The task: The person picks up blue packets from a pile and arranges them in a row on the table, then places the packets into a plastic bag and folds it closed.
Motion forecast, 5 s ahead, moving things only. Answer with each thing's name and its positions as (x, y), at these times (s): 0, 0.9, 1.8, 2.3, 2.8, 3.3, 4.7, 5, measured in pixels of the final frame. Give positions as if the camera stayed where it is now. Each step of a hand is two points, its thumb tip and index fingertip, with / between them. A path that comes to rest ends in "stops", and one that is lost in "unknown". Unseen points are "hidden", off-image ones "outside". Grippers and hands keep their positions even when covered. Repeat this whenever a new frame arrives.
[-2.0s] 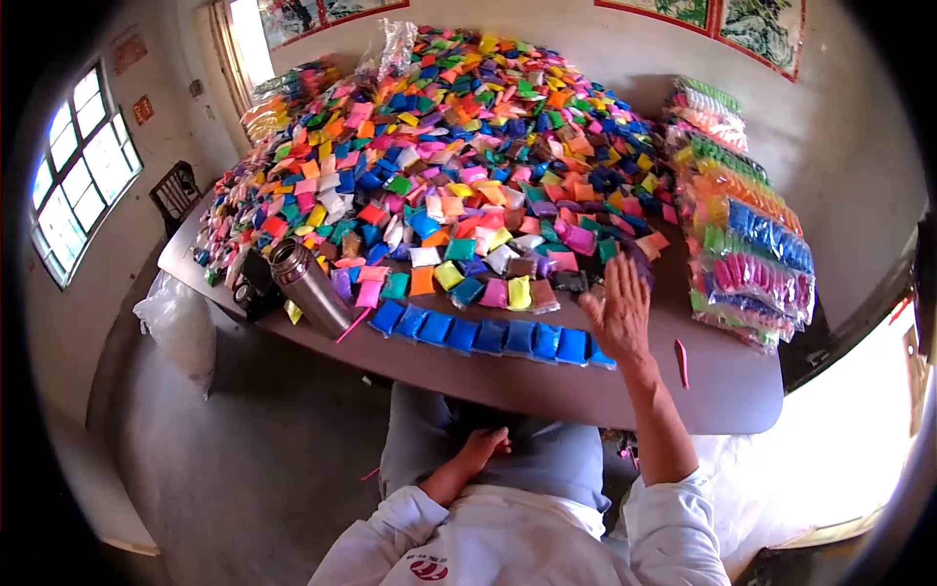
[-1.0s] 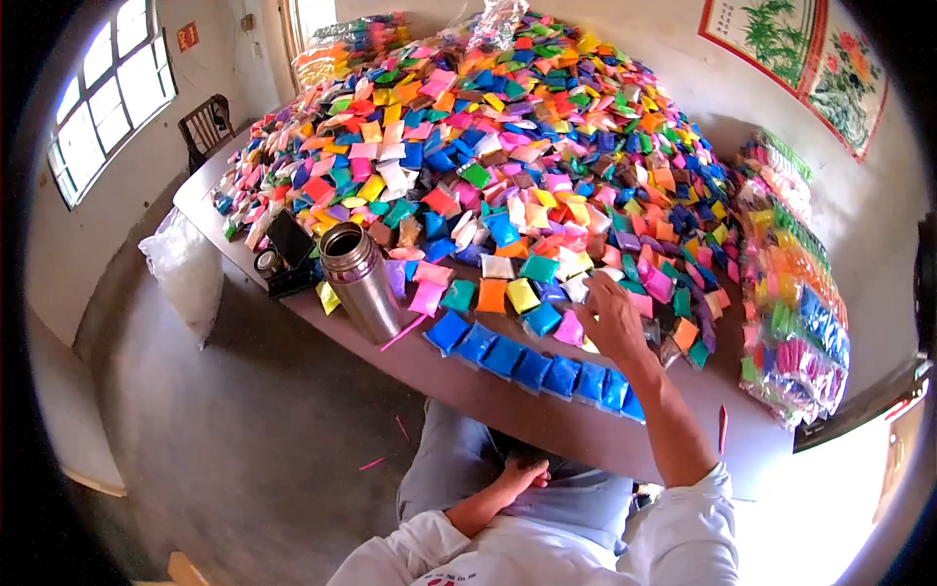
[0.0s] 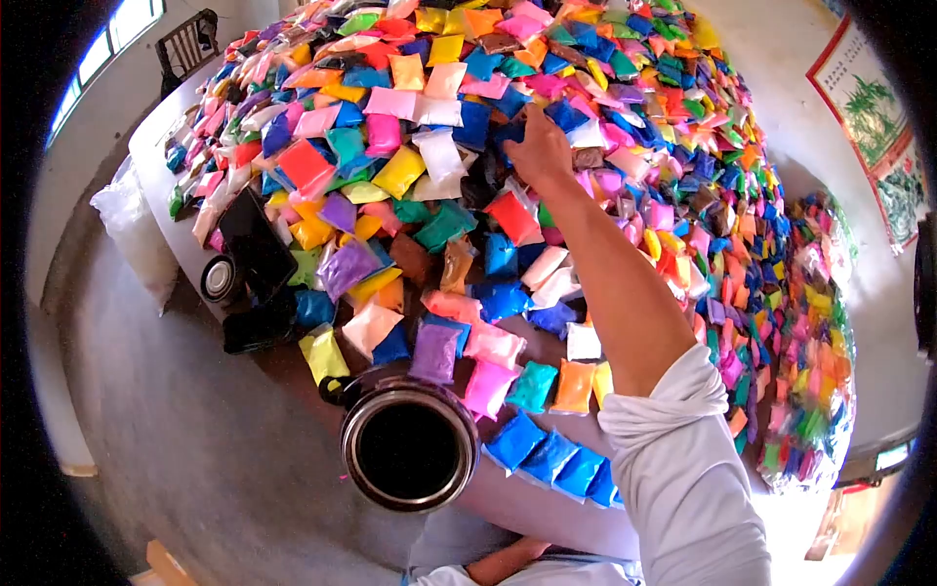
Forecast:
blue clay packet: hidden (481, 116) (718, 215) (747, 478) (735, 488) (708, 549) outside (629, 582)
blue clay packet: hidden hidden (720, 210) (747, 481) (736, 493) stops
blue clay packet: hidden hidden (716, 203) (748, 475) (738, 486) stops
right hand: (510, 139)/(524, 111) (476, 124)/(506, 89) (725, 217)/(728, 206) (746, 478)/(753, 470) (743, 488)/(748, 477) (736, 533)/(720, 531) outside/(639, 582) outside/(642, 576)

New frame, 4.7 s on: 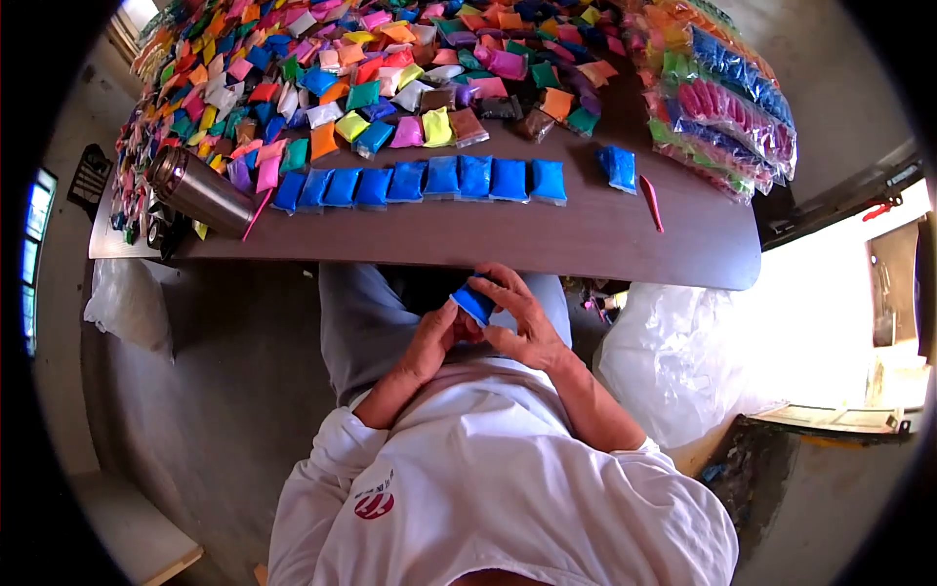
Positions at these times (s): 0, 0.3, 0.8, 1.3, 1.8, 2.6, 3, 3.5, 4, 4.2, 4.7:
blue clay packet: (473, 303) (480, 298) (491, 303) (494, 310) (489, 303) (492, 305) (493, 304) (488, 316) (491, 305) (496, 307) (598, 182)
left hand: (444, 299)/(471, 320) (456, 306)/(480, 322) (475, 316)/(480, 336) (478, 322)/(483, 339) (476, 318)/(479, 337) (481, 321)/(480, 344) (478, 318)/(476, 344) (472, 318)/(478, 345) (474, 319)/(484, 343) (484, 323)/(482, 347) (474, 314)/(471, 341)
right hand: (489, 320)/(477, 286) (487, 306)/(485, 281) (492, 298)/(489, 305) (492, 297)/(486, 300) (490, 307)/(486, 311) (502, 300)/(489, 312) (501, 299)/(488, 312) (504, 308)/(489, 314) (497, 308)/(493, 315) (499, 308)/(495, 312) (602, 188)/(613, 178)

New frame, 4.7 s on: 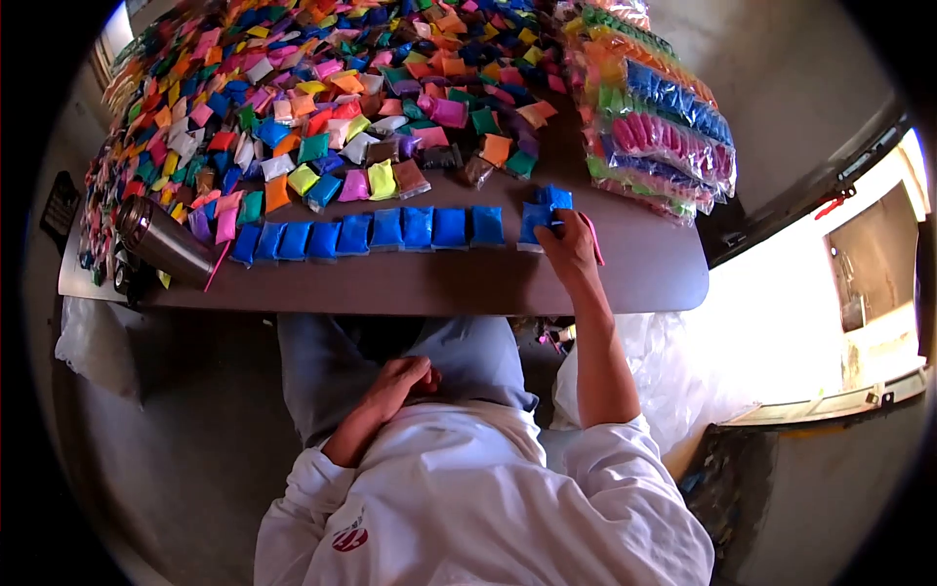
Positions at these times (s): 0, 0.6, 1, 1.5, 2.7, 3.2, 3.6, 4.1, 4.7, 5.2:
blue clay packet: (536, 224) (514, 228) stops
blue clay packet: (558, 201) (558, 201) (558, 206) (571, 208) (442, 355) (442, 356) (439, 352) (432, 350) (437, 359) (432, 358)
left hand: (424, 359)/(424, 384) (417, 356)/(420, 376) (417, 355)/(420, 375) (415, 355)/(418, 373) (437, 374)/(442, 388) (437, 372)/(442, 389) (435, 372)/(441, 391) (425, 363)/(438, 386) (422, 361)/(439, 380) (441, 380)/(443, 386)
right hand: (539, 230)/(550, 219) (541, 220)/(546, 218) (566, 204)/(580, 203) (567, 209)/(579, 207) (441, 348)/(446, 362) (436, 348)/(437, 355) (445, 359)/(439, 366) (439, 367)/(429, 359) (442, 365)/(440, 361) (439, 359)/(439, 360)

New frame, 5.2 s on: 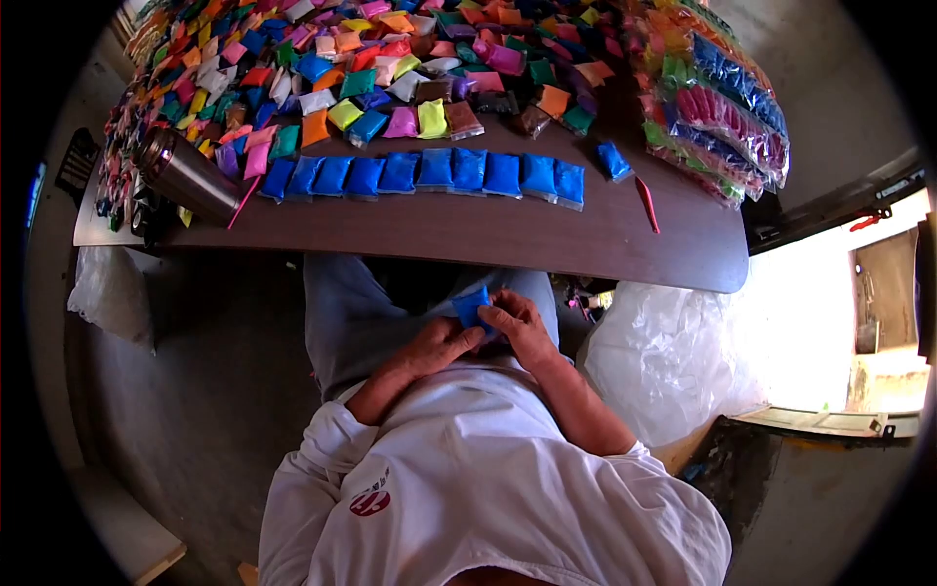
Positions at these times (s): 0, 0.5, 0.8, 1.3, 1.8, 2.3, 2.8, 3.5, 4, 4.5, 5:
blue clay packet: (473, 309) (476, 305) (480, 309) (482, 317) (631, 207) (601, 194) stops
blue clay packet: (613, 161) (613, 161) (613, 161) (613, 161) (613, 161) (613, 161) (613, 148) (491, 315) stops
left hand: (481, 333)/(480, 340) (482, 332)/(479, 337) (489, 335)/(487, 322) (489, 344)/(481, 342) (474, 325)/(472, 341) (468, 314)/(464, 338) (464, 309)/(462, 334) (472, 324)/(471, 345) stops
right hand: (482, 310)/(482, 312) (482, 307)/(491, 307) (466, 319)/(492, 302) (492, 315)/(490, 318) (641, 194)/(635, 192) (623, 172)/(628, 165) (617, 159)/(620, 142) (503, 306)/(491, 310) (489, 304)/(484, 302) (488, 315)/(484, 312) (494, 309)/(487, 313)

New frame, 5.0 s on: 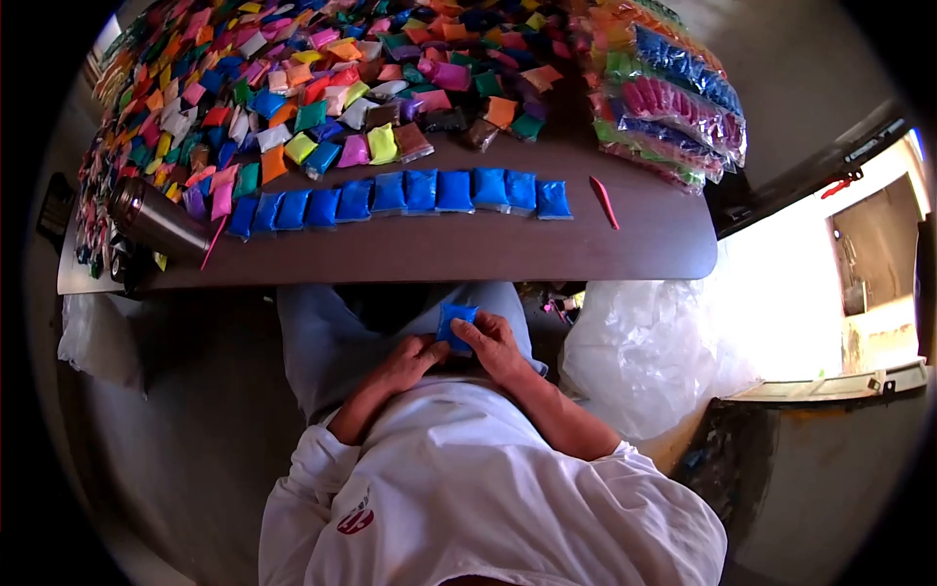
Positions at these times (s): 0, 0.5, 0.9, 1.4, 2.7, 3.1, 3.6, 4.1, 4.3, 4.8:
blue clay packet: (457, 325) (459, 324) (457, 323) (463, 327) (588, 214) (510, 290) (595, 204) (577, 195) stops
left hand: (446, 344)/(442, 357) (450, 345)/(446, 357) (447, 345)/(444, 359) (452, 351)/(449, 365) (437, 333)/(435, 359) (437, 336)/(437, 363) (435, 332)/(432, 355) (432, 329)/(431, 349) (429, 327)/(429, 348) (423, 326)/(428, 346)
right hand: (457, 324)/(452, 328) (458, 333)/(453, 333) (456, 325)/(451, 325) (468, 321)/(461, 322) (596, 206)/(588, 213) (515, 292)/(509, 276) (597, 198)/(600, 191) (574, 190)/(586, 173) (551, 193)/(558, 174) (532, 191)/(537, 174)

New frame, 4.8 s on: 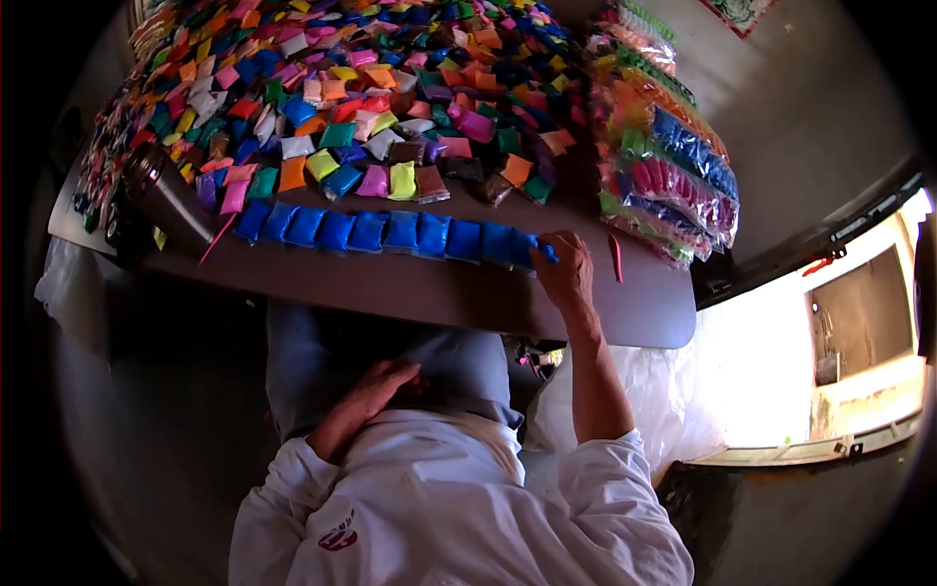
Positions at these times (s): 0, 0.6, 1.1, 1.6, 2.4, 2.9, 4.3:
left hand: (415, 363)/(416, 382) (415, 363)/(421, 382) (412, 362)/(417, 380) (409, 361)/(417, 378) (400, 358)/(404, 381) stops
right hand: (536, 252)/(543, 237) (508, 244)/(514, 228) (447, 241)/(448, 218) (372, 240)/(371, 213) (317, 245)/(315, 221) (254, 247)/(245, 219) (427, 280)/(426, 268)

